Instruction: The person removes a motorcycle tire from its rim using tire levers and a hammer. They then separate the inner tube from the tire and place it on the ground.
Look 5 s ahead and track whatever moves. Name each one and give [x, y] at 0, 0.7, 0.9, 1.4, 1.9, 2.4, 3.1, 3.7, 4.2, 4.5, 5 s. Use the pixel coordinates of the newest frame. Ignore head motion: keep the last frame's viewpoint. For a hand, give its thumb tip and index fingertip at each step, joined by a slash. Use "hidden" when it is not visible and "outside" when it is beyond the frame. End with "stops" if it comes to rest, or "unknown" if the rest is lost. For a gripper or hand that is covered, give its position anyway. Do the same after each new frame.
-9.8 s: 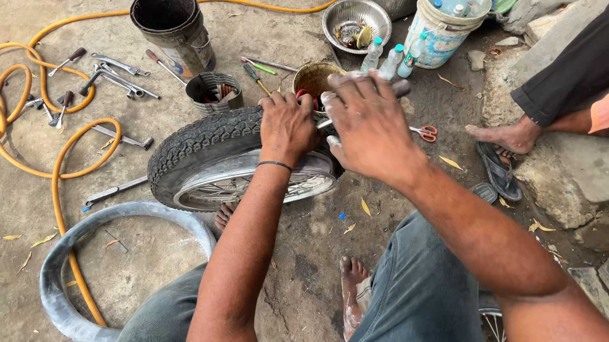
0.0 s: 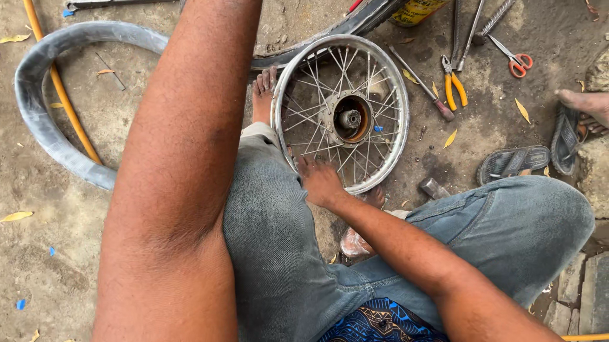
black motorcycle tire: hidden outside outside outside [326, 14] [372, 71] [351, 57] [370, 153] [346, 145] [312, 154] [320, 124]
bare spoked wheel rim: [341, 114] [421, 135] [463, 150] [522, 133] [529, 182] [516, 198] [536, 226] [482, 261] [471, 251] [468, 245] [462, 239]
right hand: [294, 191]/[301, 155] [458, 114]/[483, 87] [450, 125]/[484, 92] [520, 121]/[560, 74] [541, 204]/[562, 214] [521, 226]/[550, 234] [573, 229]/[598, 211] [487, 311]/[520, 304] [473, 307]/[493, 292] [479, 295]/[488, 285] [470, 297]/[488, 297]

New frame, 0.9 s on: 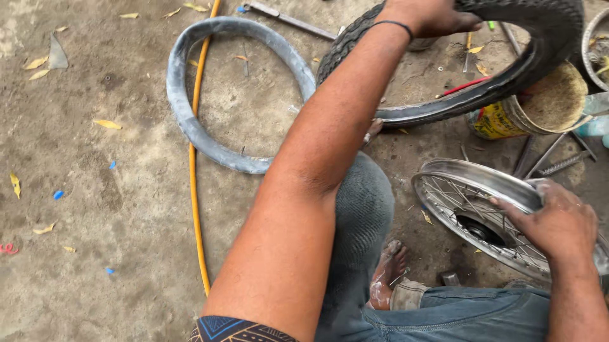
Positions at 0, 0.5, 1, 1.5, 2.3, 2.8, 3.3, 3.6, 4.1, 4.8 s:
black motorcycle tire: [452, 57] [426, 70] [424, 94] [442, 147] [430, 131] [412, 213] [393, 199] [357, 197] [370, 180] [368, 188]
bare spoked wheel rim: [504, 220] [553, 234] [547, 288] [532, 303] [545, 341] outside outside outside outside outside
left hand: [471, 28]/[454, 6] [442, 64]/outside [498, 101]/[490, 40] [542, 214]/[574, 161] [504, 189]/[486, 135] [459, 317]/[475, 275] [400, 289]/[423, 272] [323, 263]/[345, 247] [335, 212]/[341, 210] [332, 202]/[350, 178]
right hand: [498, 204]/[535, 191] [560, 231]/[605, 209] [562, 325]/outside outside outside outside outside outside outside outside

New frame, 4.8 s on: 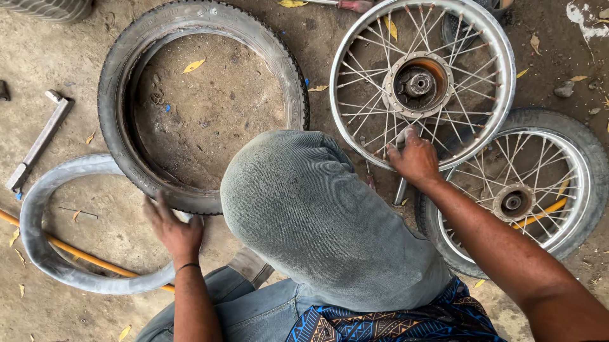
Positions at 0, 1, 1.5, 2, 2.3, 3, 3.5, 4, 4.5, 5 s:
bare spoked wheel rim: [422, 84] [417, 94] [432, 177] stops
gray inner tube: [107, 224] [91, 207] [187, 121] [211, 105] [225, 133] [230, 118] [231, 97] [228, 99] [247, 91] [246, 83]
left hand: [190, 222]/[161, 197] outside [28, 340]/outside [112, 287]/[63, 251] [100, 288]/[64, 251] [104, 280]/[69, 239] [92, 296]/[55, 254] [87, 301]/[50, 257] [77, 300]/[47, 256] [65, 302]/[24, 258]
right hand: [389, 146]/[404, 138] [433, 144]/[440, 135] [497, 122]/[512, 113] [219, 238]/[223, 201] [245, 231]/[268, 199] [223, 220]/[235, 204] [247, 213]/[241, 192] [240, 211]/[251, 187] [251, 209]/[255, 188] [249, 212]/[248, 195]

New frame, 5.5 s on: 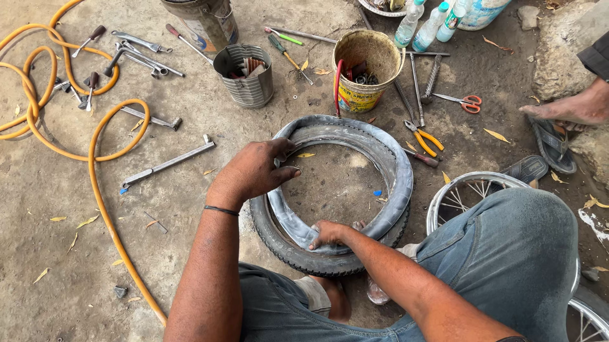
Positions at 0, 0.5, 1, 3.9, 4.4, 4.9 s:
gray inner tube: [340, 182] [345, 182] [343, 182] [320, 198] [313, 200] [322, 196]
right hand: [311, 251]/[314, 237] [329, 256]/[334, 245] [318, 252]/[316, 244] [324, 250]/[339, 243] [310, 260]/[310, 243] [314, 254]/[315, 241]

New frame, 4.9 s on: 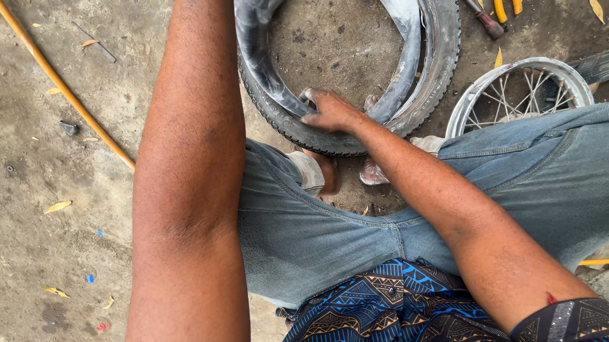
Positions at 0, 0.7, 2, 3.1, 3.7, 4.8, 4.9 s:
black motorcycle tire: [348, 55] [360, 56] [359, 48] [376, 44] [370, 51] [398, 56] [392, 64]
gray inner tube: [328, 43] [334, 47] [350, 41] [371, 41] [361, 38] [384, 52] [383, 59]
right hand: [304, 120]/[306, 103] [315, 158]/[325, 128] [292, 96]/[299, 91] [377, 146]/[372, 127] [319, 112]/[323, 105] [299, 135]/[315, 100] [311, 141]/[314, 108]

